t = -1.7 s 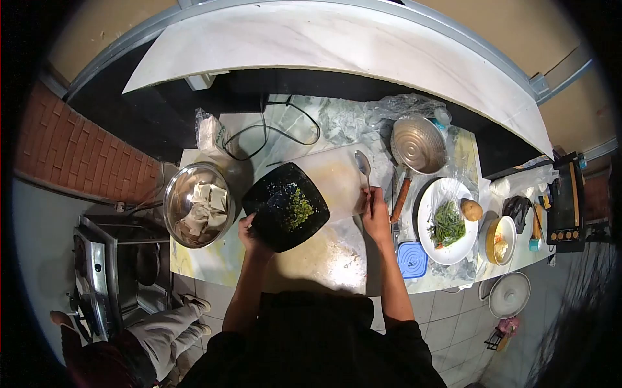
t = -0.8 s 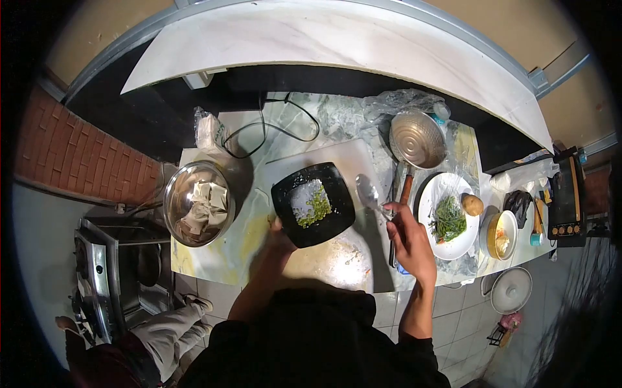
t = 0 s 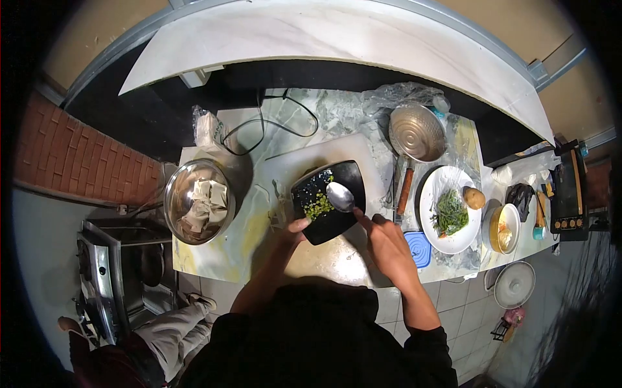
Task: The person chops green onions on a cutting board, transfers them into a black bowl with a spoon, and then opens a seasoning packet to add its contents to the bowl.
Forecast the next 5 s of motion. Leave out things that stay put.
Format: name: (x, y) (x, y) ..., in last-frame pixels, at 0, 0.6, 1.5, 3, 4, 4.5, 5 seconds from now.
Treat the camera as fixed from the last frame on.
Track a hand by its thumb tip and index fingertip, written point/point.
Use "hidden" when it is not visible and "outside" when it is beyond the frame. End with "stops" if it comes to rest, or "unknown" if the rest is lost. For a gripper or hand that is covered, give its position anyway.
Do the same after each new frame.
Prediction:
black square bowl: (328, 202) (329, 201) (332, 201) (337, 195) stops
metal spoon: (356, 211) (355, 223) (347, 229) (344, 226) (340, 229) (342, 231) (347, 226)
left hand: (301, 219)/(316, 190) (303, 219)/(316, 190) (317, 195)/(325, 171) (327, 169)/(332, 158) (334, 174)/(338, 159) stops
right hand: (378, 239)/(361, 209) (374, 245)/(359, 223) (366, 245)/(349, 228) (358, 242)/(353, 237) (350, 246)/(345, 239) (355, 248)/(345, 231) (359, 248)/(349, 225)

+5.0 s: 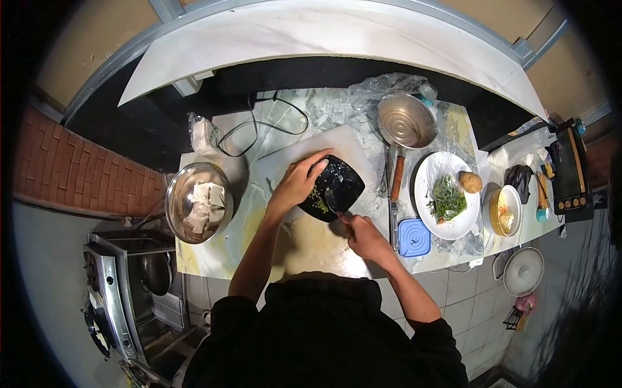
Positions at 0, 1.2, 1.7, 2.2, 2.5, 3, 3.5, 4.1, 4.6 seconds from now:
metal spoon: (341, 216) (332, 220) (335, 215) (329, 221) (333, 220) (329, 221) (328, 211) (331, 216) (331, 216)
left hand: (326, 163)/(330, 151) (314, 167)/(318, 156) (314, 163)/(317, 154) (317, 168)/(319, 156) (319, 169)/(323, 157) (315, 166)/(320, 156) (314, 166)/(318, 155) (323, 167)/(326, 160) (312, 182)/(311, 159)
right hand: (354, 237)/(343, 215) (342, 239)/(331, 223) (351, 232)/(331, 222) (337, 240)/(332, 231) (343, 239)/(336, 234) (336, 240)/(334, 239) (342, 224)/(329, 209) (338, 229)/(330, 221) (340, 229)/(331, 217)

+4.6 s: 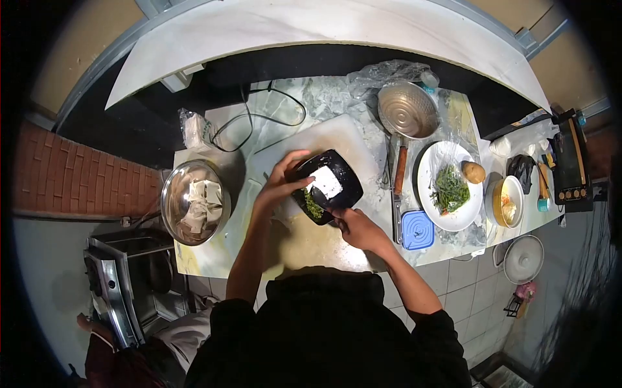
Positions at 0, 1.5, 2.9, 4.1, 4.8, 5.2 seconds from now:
metal spoon: (332, 210) (340, 198) (337, 197) (345, 192) (333, 198) (333, 200)
left hand: (312, 177)/(311, 152) (317, 150)/(317, 152) (321, 150)/(318, 149) (313, 145)/(313, 143) (296, 173)/(298, 170) (297, 172)/(302, 169)
right hand: (343, 224)/(332, 211) (347, 205)/(345, 205) (341, 204)/(340, 204) (350, 200)/(351, 198) (340, 207)/(341, 208) (350, 209)/(345, 210)

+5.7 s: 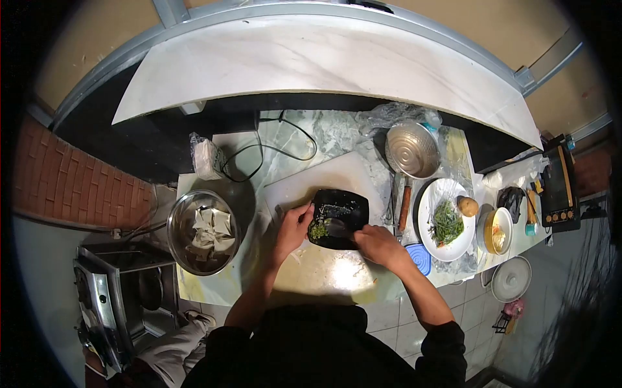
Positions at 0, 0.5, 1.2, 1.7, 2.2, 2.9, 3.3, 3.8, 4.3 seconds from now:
left hand: (313, 209)/(317, 205) (314, 207)/(317, 203) (319, 204)/(319, 199) (322, 199)/(323, 193) (306, 221)/(308, 213) (306, 214)/(310, 205) (306, 214)/(310, 208) (307, 211)/(312, 206) (310, 204)/(314, 207)

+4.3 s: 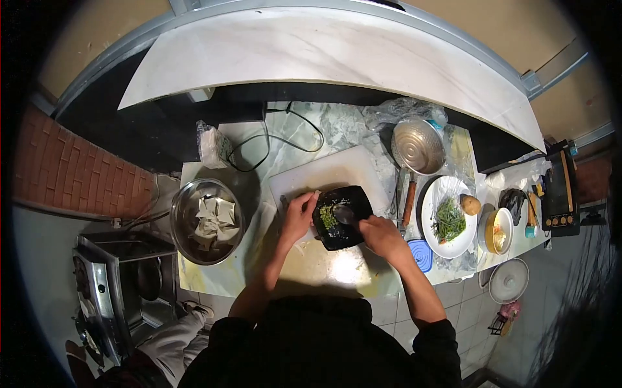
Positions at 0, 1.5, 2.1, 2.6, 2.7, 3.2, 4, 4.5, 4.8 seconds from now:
metal spoon: (357, 224) (357, 231) (354, 222) (350, 215) (350, 215) (359, 217) (354, 212) (362, 212) (360, 220)
left hand: (316, 195)/(319, 199) (315, 217)/(312, 204) (320, 224)/(309, 207) (310, 210)/(310, 188) (312, 206)/(312, 187) (315, 211)/(308, 207) (310, 211)/(310, 207) (313, 220)/(312, 219) (316, 223)/(312, 214)
right hand: (365, 231)/(365, 232) (366, 235)/(365, 235) (360, 228)/(359, 226) (353, 224)/(353, 224) (354, 222)/(353, 223) (368, 223)/(364, 220) (359, 223)/(357, 218) (366, 222)/(363, 216) (369, 226)/(359, 218)

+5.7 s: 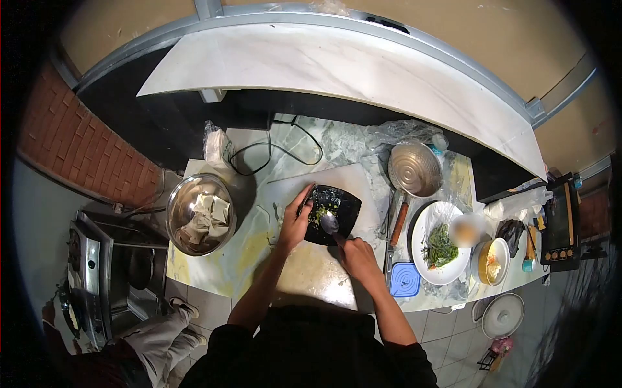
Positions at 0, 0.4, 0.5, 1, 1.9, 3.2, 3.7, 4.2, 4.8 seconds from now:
right hand: (346, 252)/(338, 238) (348, 251)/(344, 248) (349, 251)/(343, 246) (349, 249)/(345, 248) (352, 248)/(348, 242) (346, 242)/(349, 242) (345, 238)/(354, 235) (347, 232)/(350, 228) (342, 228)/(354, 231)

